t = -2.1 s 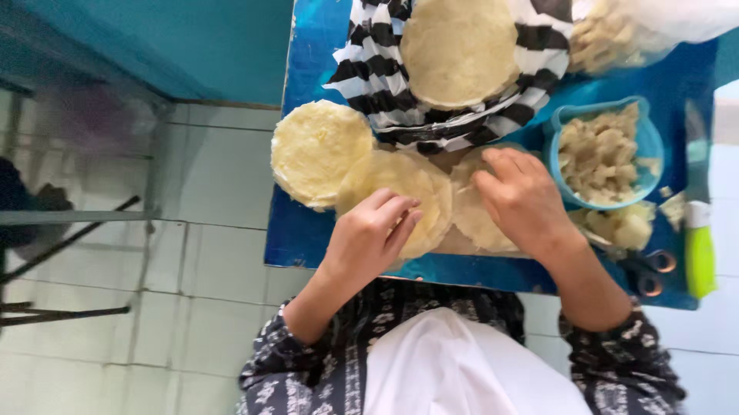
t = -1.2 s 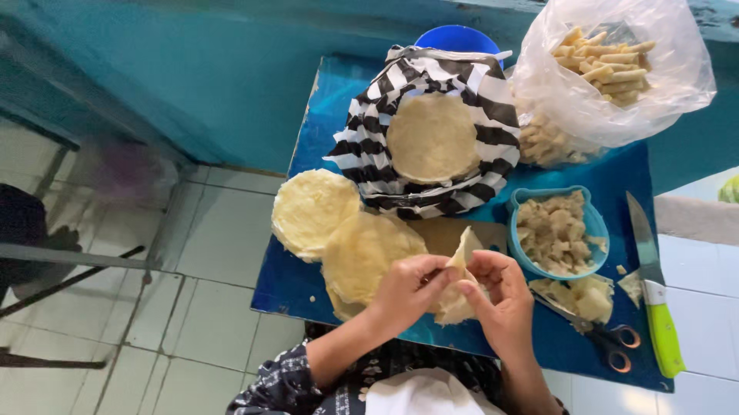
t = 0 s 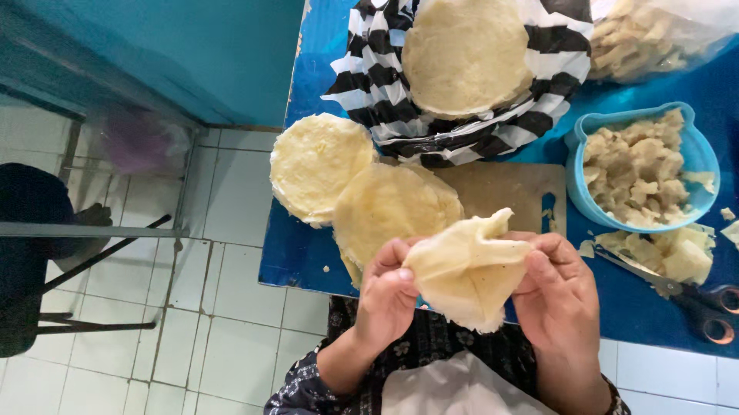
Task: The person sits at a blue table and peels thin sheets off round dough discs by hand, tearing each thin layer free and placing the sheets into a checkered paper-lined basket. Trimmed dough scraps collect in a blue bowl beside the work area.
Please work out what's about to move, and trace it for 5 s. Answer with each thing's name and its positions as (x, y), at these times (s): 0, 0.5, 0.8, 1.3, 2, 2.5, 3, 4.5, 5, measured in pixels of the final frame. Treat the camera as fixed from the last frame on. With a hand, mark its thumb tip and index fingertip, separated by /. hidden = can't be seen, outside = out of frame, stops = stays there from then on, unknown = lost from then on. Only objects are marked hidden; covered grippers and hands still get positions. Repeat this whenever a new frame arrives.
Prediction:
thin round dough sheet: (471, 265) (681, 248) (414, 244) (401, 223) stops
thin round dough sheet: hidden (325, 257) (263, 269) (446, 258) (509, 312) (480, 292) (485, 291) (454, 299) (197, 246)
left hand: (406, 272)/(415, 272) (284, 267)/(306, 220) (214, 291)/(226, 255) (469, 338)/(464, 314) (456, 333)/(462, 324) (460, 317)/(471, 307) (470, 319)/(475, 316) (366, 284)/(372, 278) (189, 235)/(196, 229)
right hand: (538, 257)/(525, 248) (738, 302)/(716, 248) (452, 199)/(448, 193) (510, 257)/(504, 250) (535, 287)/(522, 285) (483, 325)/(496, 304) (488, 324)/(488, 311) (566, 274)/(539, 251) (574, 209)/(582, 199)

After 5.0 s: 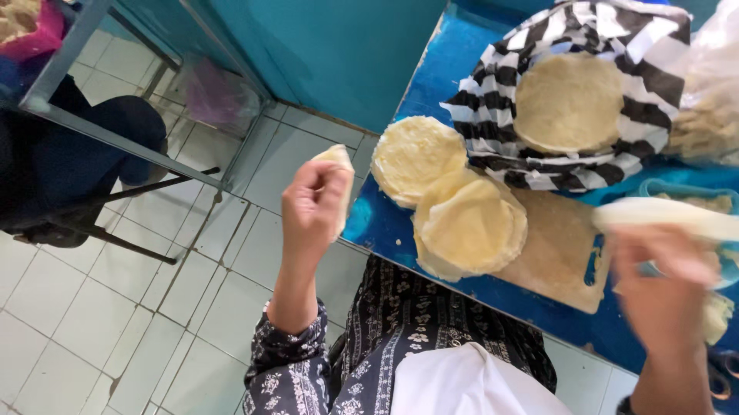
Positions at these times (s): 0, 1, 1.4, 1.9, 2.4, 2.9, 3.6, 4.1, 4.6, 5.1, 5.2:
thin round dough sheet: (470, 225) (470, 225) (470, 225) (456, 228) (453, 193) (420, 157) (416, 146) stops
thin round dough sheet: (338, 184) (416, 153) (415, 154) (409, 138) (409, 138) hidden hidden hidden hidden hidden hidden
thin round dough sheet: (667, 219) (514, 171) stops
thin round dough sheet: hidden hidden hidden hidden hidden (465, 219) (462, 206) (517, 167) (468, 196) (504, 203) (485, 182)
left hand: (338, 174)/(340, 172) (395, 130)/(390, 130) (391, 133)/(380, 126) (416, 158)/(413, 147) (414, 193)/(417, 188) (390, 136)/(384, 131) (414, 175)/(410, 171) (435, 183)/(441, 173) (459, 189)/(478, 182) (465, 209)/(466, 186) (448, 181)/(449, 165)
right hand: (616, 241)/(624, 237) (443, 137)/(449, 136) (440, 139)/(448, 129) (444, 203)/(437, 190) (471, 168)/(467, 133) (438, 119)/(433, 101) (456, 247)/(457, 239) (532, 173)/(533, 162) (476, 187)/(469, 163) (554, 185)/(549, 169) (528, 156)/(525, 147)

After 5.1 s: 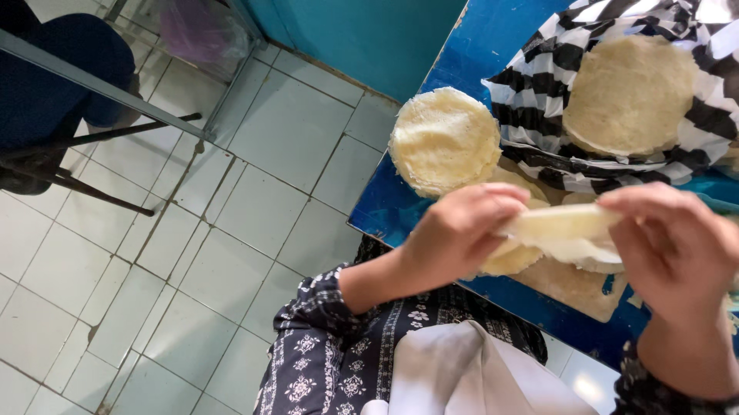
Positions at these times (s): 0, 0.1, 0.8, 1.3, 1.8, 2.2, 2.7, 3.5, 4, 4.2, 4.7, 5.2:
thin round dough sheet: (560, 231) (537, 200) (450, 138) (456, 140) (458, 123) (458, 123) hidden hidden hidden hidden hidden hidden
thin round dough sheet: hidden (510, 226) (510, 226) (510, 226) (506, 214) (509, 179) (473, 117) (453, 132) stops
thin round dough sheet: hidden hidden hidden hidden hidden (506, 227) (506, 227) (506, 227) (492, 228) (502, 216) (506, 223) (519, 217)
left hand: (508, 228)/(518, 205) (490, 192)/(495, 173) (421, 116)/(406, 90) (426, 123)/(422, 99) (484, 183)/(480, 157) (479, 202)/(469, 190) (450, 120)/(449, 97) (425, 177)/(425, 168) (456, 198)/(453, 188) (484, 230)/(480, 208) (477, 218)/(474, 206) (511, 246)/(512, 218)
right hand: (613, 210)/(612, 192) (586, 170)/(584, 160) (485, 109)/(488, 107) (500, 119)/(502, 115) (516, 219)/(511, 207) (531, 189)/(532, 178) (507, 92)/(504, 83) (486, 183)/(476, 175) (492, 218)/(481, 204) (507, 213)/(509, 205) (510, 210)/(497, 195) (544, 229)/(545, 221)

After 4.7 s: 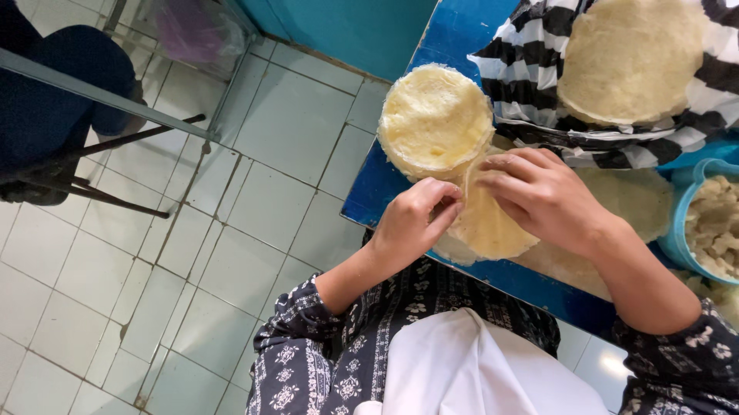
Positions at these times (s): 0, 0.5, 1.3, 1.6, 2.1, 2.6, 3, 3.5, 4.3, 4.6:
thin round dough sheet: (491, 211) (500, 204) (450, 115) (441, 116) (440, 113) (440, 113) hidden hidden hidden hidden
thin round dough sheet: hidden hidden (500, 205) (500, 205) (482, 218) (482, 203) (446, 119) (441, 117) (442, 110) hidden
thin round dough sheet: hidden hidden hidden hidden hidden hidden (488, 200) (488, 200) (483, 181) (448, 119)
left hand: (461, 207)/(457, 194) (495, 235)/(492, 206) (413, 96)/(406, 93) (408, 102)/(392, 77) (441, 179)/(431, 166) (456, 202)/(458, 192) (417, 80)/(411, 78) (415, 81)/(403, 63) (469, 184)/(466, 175) (430, 89)/(419, 95)
right hand: (496, 196)/(481, 181) (529, 215)/(528, 207) (479, 77)/(481, 77) (475, 87)/(481, 72) (475, 203)/(462, 189) (523, 192)/(524, 179) (463, 85)/(473, 82) (469, 93)/(484, 80) (509, 165)/(506, 158) (465, 98)/(466, 88)

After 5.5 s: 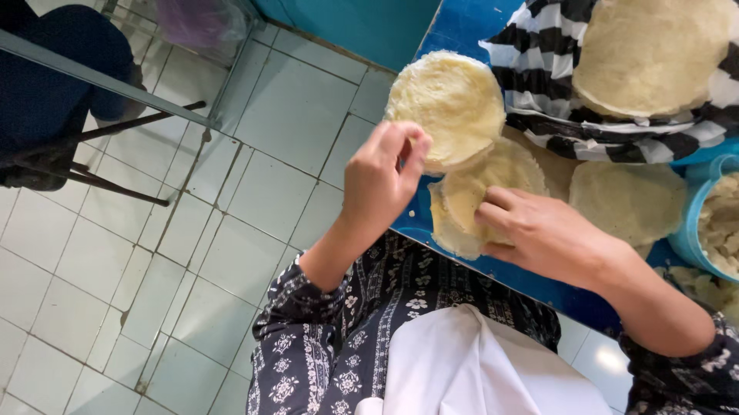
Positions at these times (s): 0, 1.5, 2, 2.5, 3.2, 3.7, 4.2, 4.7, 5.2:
thin round dough sheet: (491, 190) (466, 172) (443, 114) (447, 109) (447, 109) hidden hidden hidden hidden
thin round dough sheet: hidden (489, 214) (489, 214) (468, 215) (448, 179) (447, 116) stops
left hand: (428, 138)/(418, 135) (455, 150)/(456, 137) (420, 75)/(414, 73) (397, 96)/(392, 77) (417, 184)/(419, 175) (416, 87)/(410, 82) (418, 87)/(413, 77) (410, 88)/(407, 76) (418, 81)/(412, 67)
right hand: (484, 245)/(486, 225) (496, 150)/(483, 137) (473, 76)/(479, 77) (464, 215)/(437, 207) (473, 154)/(476, 140) (475, 77)/(478, 64) (473, 72)/(475, 56) (472, 77)/(475, 51) (467, 49)/(470, 20)

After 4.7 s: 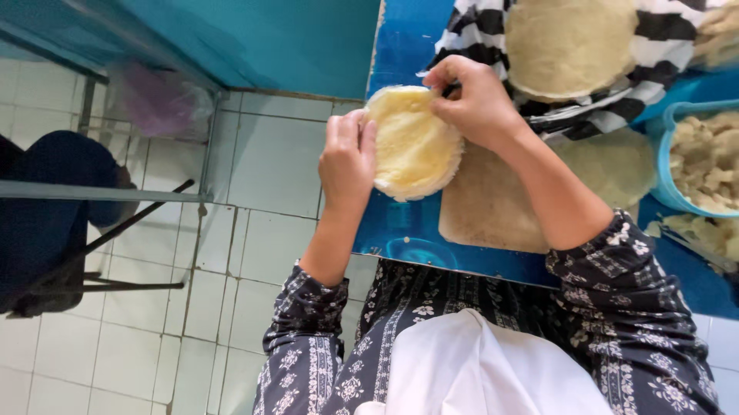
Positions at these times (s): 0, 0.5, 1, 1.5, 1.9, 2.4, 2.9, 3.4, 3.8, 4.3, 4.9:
thin round dough sheet: (608, 165) (608, 165) (608, 165) (608, 165) (608, 165) (608, 165) (608, 165) (608, 165) (578, 200) (469, 220) (412, 127)
left hand: (371, 122)/(365, 113) (376, 115)/(367, 105) (380, 111)/(371, 97) (380, 113)/(371, 99) (379, 113)/(370, 100) (380, 112)/(371, 99) (378, 109)/(369, 97) (357, 113)/(332, 91) (546, 218)/(541, 156) (459, 198)/(455, 190) (390, 148)/(393, 140)
right hand: (424, 97)/(420, 74) (410, 76)/(405, 50) (440, 168)/(434, 145) (444, 163)/(425, 157) (424, 155)/(422, 154) (428, 148)/(422, 146) (427, 199)/(424, 191) (525, 216)/(520, 202) (588, 207)/(586, 205) (500, 215)/(479, 193) (461, 143)/(444, 132)

